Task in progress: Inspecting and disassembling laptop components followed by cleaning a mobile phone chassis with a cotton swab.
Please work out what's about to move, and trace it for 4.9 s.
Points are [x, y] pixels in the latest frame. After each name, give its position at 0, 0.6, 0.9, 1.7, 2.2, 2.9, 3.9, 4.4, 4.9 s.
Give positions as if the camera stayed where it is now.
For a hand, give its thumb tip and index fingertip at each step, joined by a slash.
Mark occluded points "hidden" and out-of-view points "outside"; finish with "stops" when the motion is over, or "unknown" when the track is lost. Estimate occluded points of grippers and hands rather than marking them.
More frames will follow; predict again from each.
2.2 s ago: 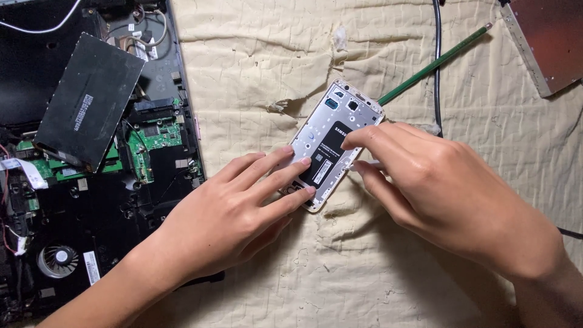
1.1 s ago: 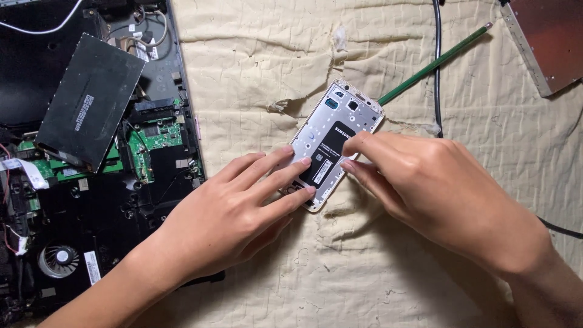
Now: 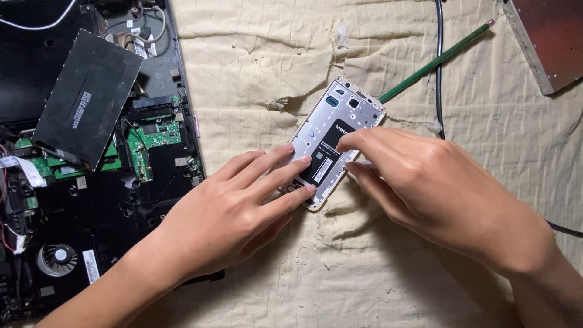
white cotton swab: [355, 162] [357, 161] [362, 160] [384, 141] [383, 139] [400, 134] [381, 145] [382, 145] [386, 143]
right hand: [349, 176]/[344, 147] [347, 176]/[343, 145] [354, 169]/[345, 145] [367, 149]/[357, 158] [363, 147]/[365, 160] [371, 147]/[381, 145] [362, 149]/[359, 123] [363, 146]/[363, 125] [361, 144]/[362, 123]

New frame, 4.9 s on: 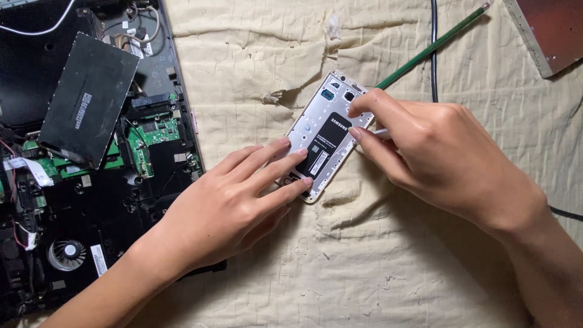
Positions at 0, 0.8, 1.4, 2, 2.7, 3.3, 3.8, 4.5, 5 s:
white cotton swab: [381, 133] [378, 130] [371, 136] [379, 125] [379, 132] [380, 128] [368, 139] [379, 130] [374, 134]
right hand: [356, 135]/[356, 114] [354, 133]/[355, 117] [363, 145]/[349, 124] [357, 119]/[360, 119] [359, 137]/[353, 113] [357, 123]/[356, 115] [360, 149]/[347, 122] [355, 133]/[357, 111] [362, 144]/[350, 112]

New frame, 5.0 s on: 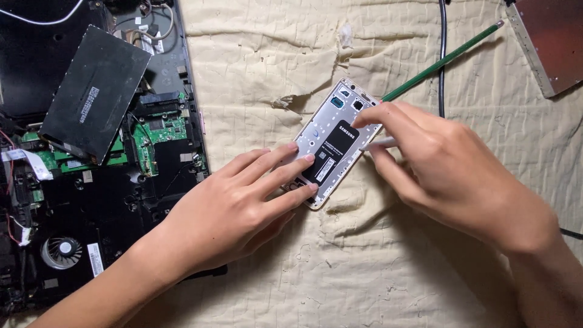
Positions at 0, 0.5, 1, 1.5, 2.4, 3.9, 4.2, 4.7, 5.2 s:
white cotton swab: [382, 144] [387, 141] [390, 143] [391, 146] [395, 141] [415, 116] [414, 118] [403, 124] [408, 123]
left hand: [279, 212]/[312, 189] [302, 232]/[320, 190] stops
right hand: [369, 154]/[359, 121] [368, 149]/[362, 121] [372, 150]/[367, 121] [372, 150]/[369, 129] [373, 148]/[370, 130] [402, 115]/[399, 111] [397, 113]/[401, 118] [392, 135]/[371, 93] [393, 126]/[384, 100]

